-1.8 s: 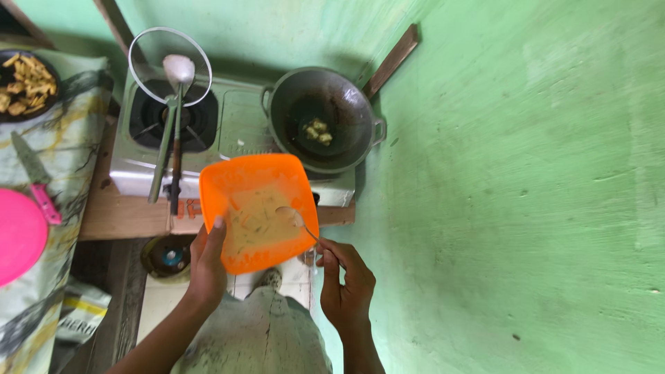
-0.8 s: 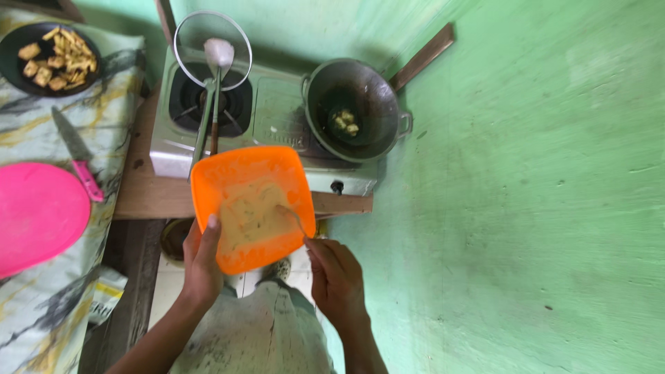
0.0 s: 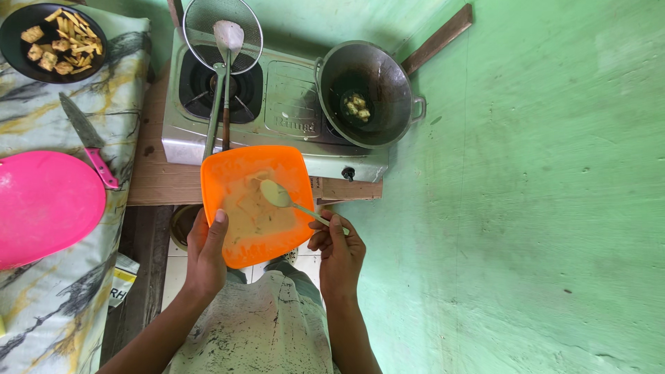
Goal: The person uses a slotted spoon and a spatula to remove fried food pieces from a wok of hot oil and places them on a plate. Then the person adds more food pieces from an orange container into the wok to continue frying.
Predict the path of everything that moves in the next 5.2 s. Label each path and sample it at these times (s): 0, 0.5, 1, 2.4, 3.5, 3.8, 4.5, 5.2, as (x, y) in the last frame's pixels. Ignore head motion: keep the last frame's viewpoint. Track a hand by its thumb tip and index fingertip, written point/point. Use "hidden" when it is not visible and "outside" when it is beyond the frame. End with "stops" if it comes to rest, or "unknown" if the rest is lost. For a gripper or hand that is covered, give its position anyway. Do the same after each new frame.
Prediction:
orange square plastic bowl: (258, 205) (271, 201) (275, 201) (285, 201) (280, 193) (279, 195) (271, 191) (281, 190)
small metal spoon: (298, 207) (322, 227) (334, 228) (327, 219) (289, 234) (304, 228) (293, 229) (323, 210)
left hand: (220, 212)/(233, 205) (235, 207)/(246, 198) (237, 211)/(249, 197) (247, 210)/(258, 200) (231, 206)/(250, 189) (234, 207)/(250, 189) (229, 195)/(246, 188) (236, 195)/(253, 187)
right hand: (338, 220)/(323, 213) (343, 236)/(333, 228) (367, 241)/(353, 235) (346, 242)/(342, 228) (318, 259)/(312, 247) (325, 250)/(321, 237) (333, 228)/(317, 230) (346, 233)/(341, 221)

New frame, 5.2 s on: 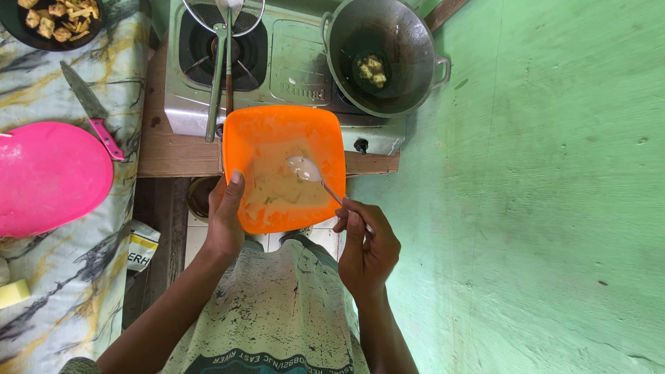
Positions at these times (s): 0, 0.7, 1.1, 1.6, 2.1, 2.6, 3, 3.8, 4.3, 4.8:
small metal spoon: (327, 189) (319, 208) (278, 215) (331, 194) (311, 202) (293, 203) (325, 197) (339, 195) (308, 197) (331, 204)
left hand: (233, 174)/(255, 164) (245, 181)/(259, 164) (232, 172)/(254, 161) (240, 181)/(252, 159) (243, 178)/(257, 162) (233, 173)/(253, 156) (236, 182)/(246, 159) (241, 181)/(258, 166) stops
right hand: (353, 215)/(347, 201) (345, 212)/(331, 210) (303, 258)/(297, 242) (346, 220)/(341, 210) (342, 209)/(328, 204) (318, 231)/(311, 218) (345, 215)/(335, 205) (370, 214)/(355, 201) (334, 222)/(327, 209) (348, 223)/(338, 214)

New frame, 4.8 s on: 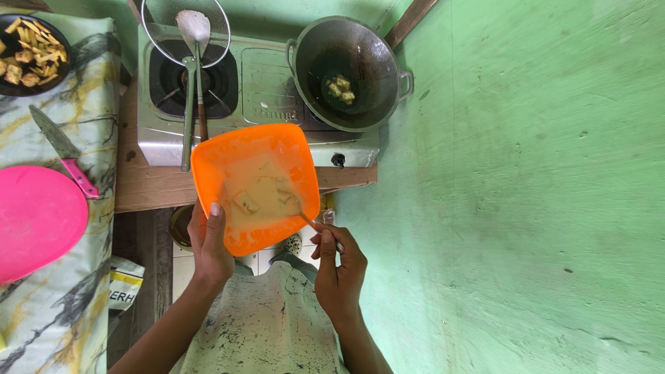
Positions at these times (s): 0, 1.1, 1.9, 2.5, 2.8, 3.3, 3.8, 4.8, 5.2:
orange square plastic bowl: (256, 188) (256, 192) (290, 206) (272, 196) (265, 191) (259, 190) (251, 190) (257, 193) (252, 186)
small metal spoon: (306, 219) (306, 218) (305, 198) (283, 227) (267, 240) (271, 224) (274, 213) (259, 233) (258, 215)
left hand: (214, 207)/(227, 187) (215, 206)/(231, 192) (245, 206)/(251, 180) (214, 201)/(230, 182) (208, 199)/(223, 177) (204, 199)/(223, 181) (198, 197)/(217, 180) (206, 189)/(223, 171) (200, 188)/(218, 170)
right hand: (324, 236)/(314, 228) (327, 231)/(318, 221) (306, 241)/(299, 217) (297, 250)/(296, 242) (290, 256)/(287, 254) (290, 250)/(285, 244) (300, 240)/(295, 232) (294, 239)/(289, 236) (287, 230)/(283, 227)

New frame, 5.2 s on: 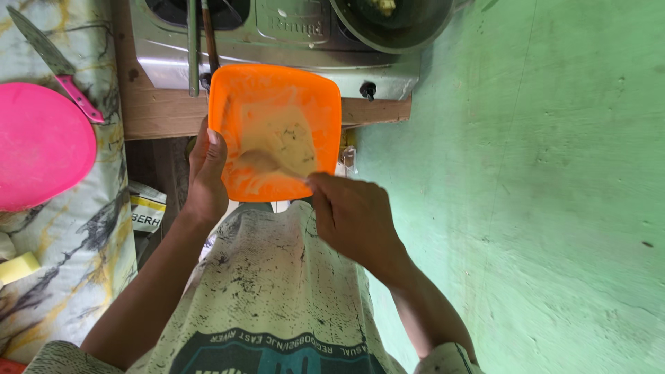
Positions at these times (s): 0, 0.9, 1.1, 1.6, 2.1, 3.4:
orange square plastic bowl: (274, 132) (270, 136) (278, 143) (301, 153) (298, 161) (313, 137)
small metal spoon: (283, 170) (298, 189) (329, 176) (358, 201) (365, 157) (374, 128)
left hand: (212, 134)/(232, 108) (204, 134)/(229, 115) (212, 142)/(240, 124) (238, 136)/(256, 119) (246, 156)/(257, 129) (299, 170)/(295, 147)
right hand: (317, 190)/(312, 185) (340, 206)/(328, 196) (361, 202)/(353, 196) (394, 217)/(380, 204) (391, 192)/(386, 180) (378, 171)/(376, 153)

